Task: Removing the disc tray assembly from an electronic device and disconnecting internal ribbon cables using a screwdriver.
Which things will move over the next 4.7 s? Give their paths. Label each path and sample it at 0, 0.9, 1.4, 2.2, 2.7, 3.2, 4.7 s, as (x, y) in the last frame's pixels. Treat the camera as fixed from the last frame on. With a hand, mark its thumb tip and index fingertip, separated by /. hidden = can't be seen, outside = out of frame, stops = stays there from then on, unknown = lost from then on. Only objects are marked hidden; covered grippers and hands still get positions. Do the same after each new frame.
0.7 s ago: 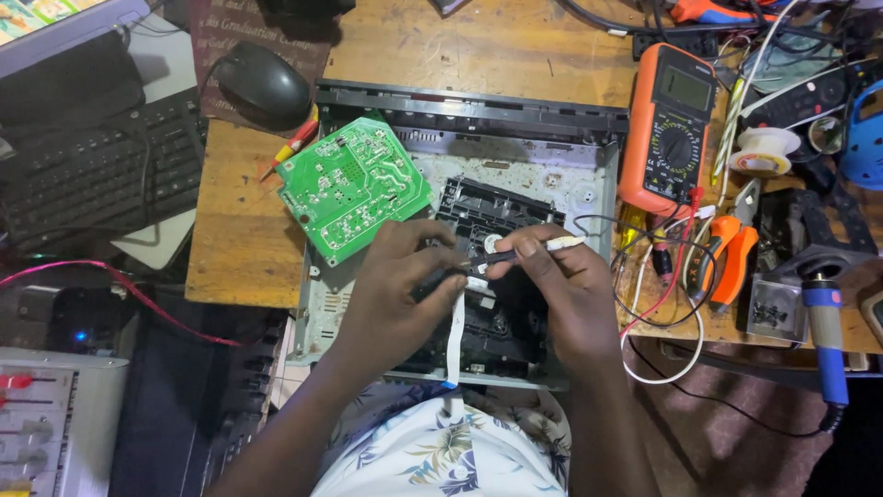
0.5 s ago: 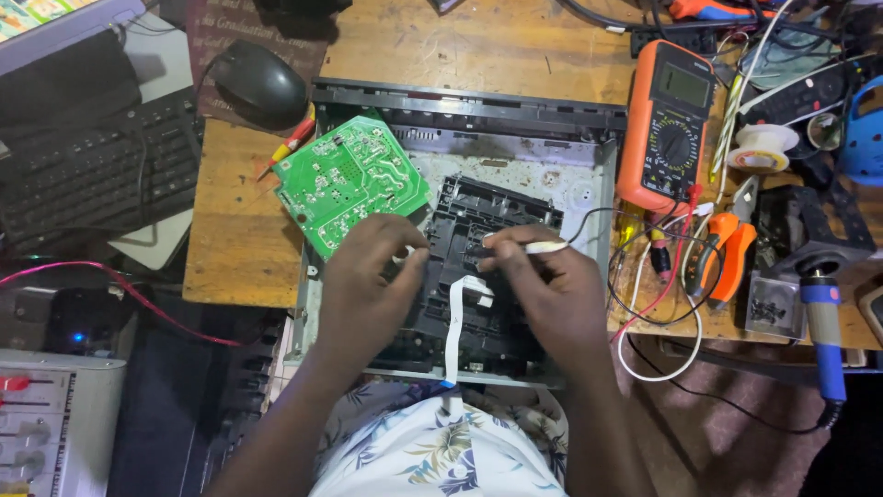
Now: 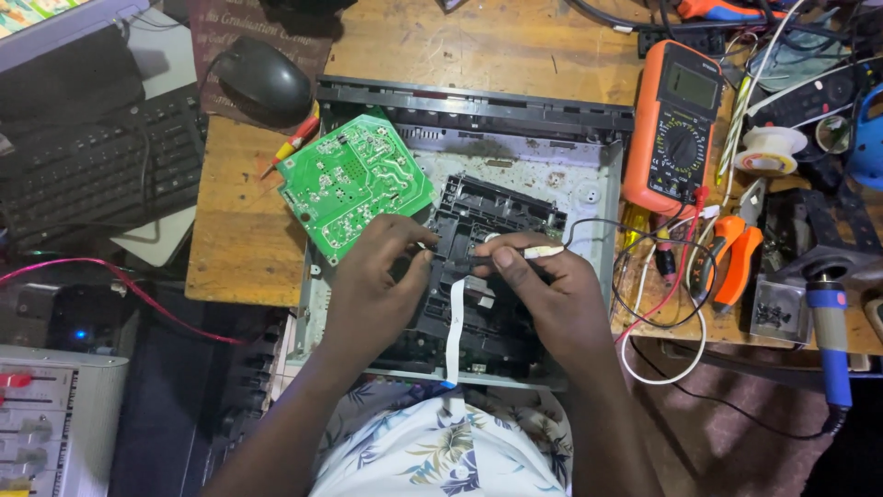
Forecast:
black test probe with white-taped end: (506, 257) (501, 258) (532, 252) (515, 259) (521, 259) (550, 251) (628, 248)
black disc tray assembly with white ribbon cable: (484, 277) (484, 277) (484, 277) (484, 277) (484, 277) (486, 277) (511, 288)
left hand: (422, 253)/(436, 239) (432, 267)/(452, 257) (390, 253)/(393, 268) (441, 257)/(445, 255) (405, 249)/(400, 246) (477, 259)/(454, 259) (467, 281)/(455, 260)
right hand: (500, 249)/(481, 251) (501, 248)/(480, 252) (531, 240)/(508, 245) (520, 241)/(502, 249) (518, 246)/(497, 255) (552, 234)/(530, 244) (624, 237)/(609, 236)

